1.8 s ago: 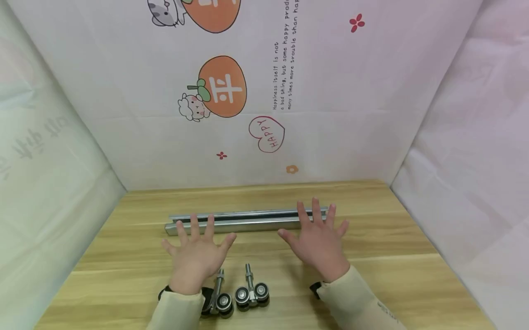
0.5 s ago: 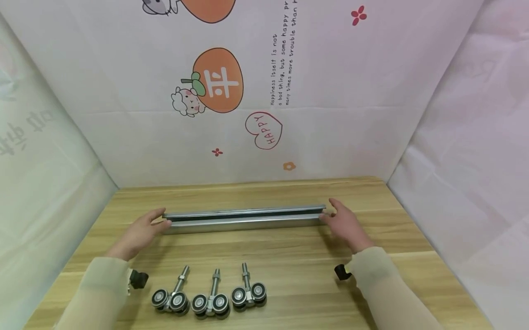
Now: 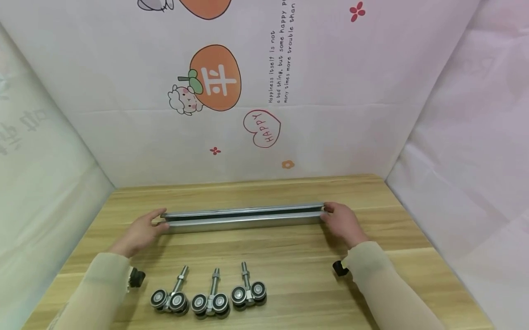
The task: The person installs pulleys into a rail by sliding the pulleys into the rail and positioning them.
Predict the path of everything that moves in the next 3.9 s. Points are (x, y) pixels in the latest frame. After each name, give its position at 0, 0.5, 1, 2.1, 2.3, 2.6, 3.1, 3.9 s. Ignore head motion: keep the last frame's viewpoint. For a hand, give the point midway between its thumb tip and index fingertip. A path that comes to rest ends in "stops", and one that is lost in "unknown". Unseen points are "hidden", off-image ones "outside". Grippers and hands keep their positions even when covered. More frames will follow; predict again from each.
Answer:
right hand: (329, 208) (325, 207) (326, 209) (285, 216) (270, 232) (262, 242) (254, 253) (248, 265)

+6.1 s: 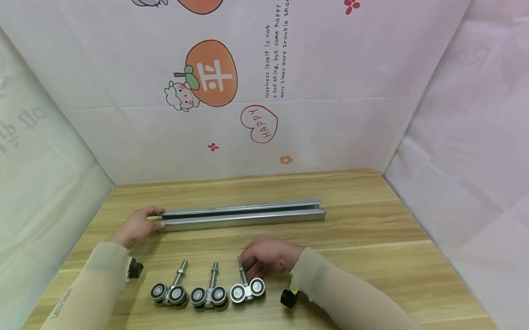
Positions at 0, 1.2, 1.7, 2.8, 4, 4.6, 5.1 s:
metal pulley with black wheels and bolt: (247, 287) (247, 286) (250, 285) (257, 275) (259, 260) stops
right hand: (244, 264) (244, 261) (246, 260) (254, 250) (258, 237) (260, 242) (261, 252)

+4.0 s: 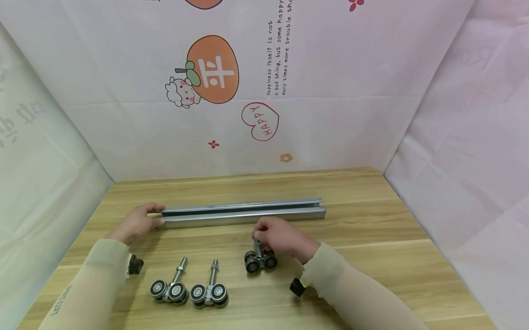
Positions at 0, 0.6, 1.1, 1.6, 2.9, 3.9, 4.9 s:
metal pulley with black wheels and bolt: (260, 258) (260, 259) (259, 260) (260, 259) (271, 248) (296, 239) (318, 231)
right hand: (259, 235) (260, 240) (261, 250) (262, 248) (273, 236) (299, 226) (322, 217)

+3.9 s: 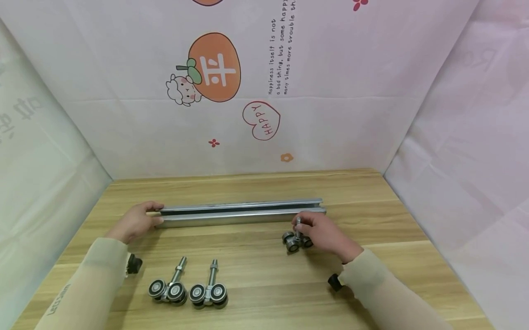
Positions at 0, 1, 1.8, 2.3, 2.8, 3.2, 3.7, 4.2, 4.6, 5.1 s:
metal pulley with black wheels and bolt: (297, 239) (319, 232) (331, 228) (336, 223) (340, 219) (343, 215) (342, 210) (336, 207) (330, 207) (329, 206)
right hand: (300, 226) (323, 217) (337, 214) (344, 210) (351, 206) (355, 203) (353, 197) (348, 194) (340, 194) (338, 194)

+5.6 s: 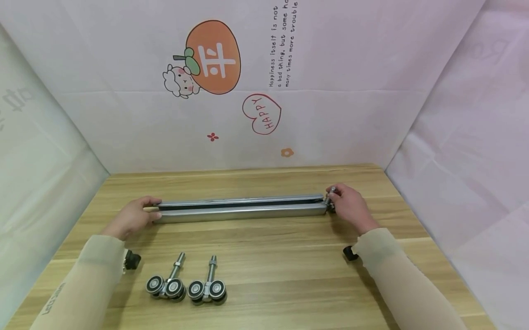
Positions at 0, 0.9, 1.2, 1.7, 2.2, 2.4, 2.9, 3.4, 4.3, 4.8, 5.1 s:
metal pulley with black wheels and bolt: (327, 202) (323, 200) (322, 200) (321, 200) (308, 199) (303, 199) (297, 199) (290, 199) (273, 200) (264, 200) (256, 200)
right hand: (335, 191) (329, 192) (328, 192) (327, 192) (313, 194) (307, 194) (300, 194) (292, 195) (276, 196) (266, 197) (260, 198)

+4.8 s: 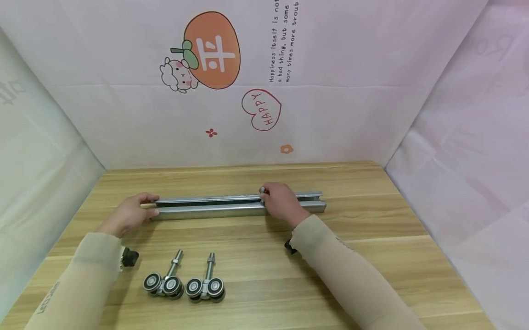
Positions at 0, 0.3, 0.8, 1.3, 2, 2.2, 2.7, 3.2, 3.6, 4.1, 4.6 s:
metal pulley with black wheels and bolt: (263, 198) (255, 198) (249, 198) (250, 199) (241, 199) (236, 199) (224, 199) hidden hidden hidden hidden
right hand: (265, 194) (259, 195) (253, 197) (254, 193) (247, 197) (243, 198) (228, 194) (217, 197) (206, 198) (194, 200) (182, 203)

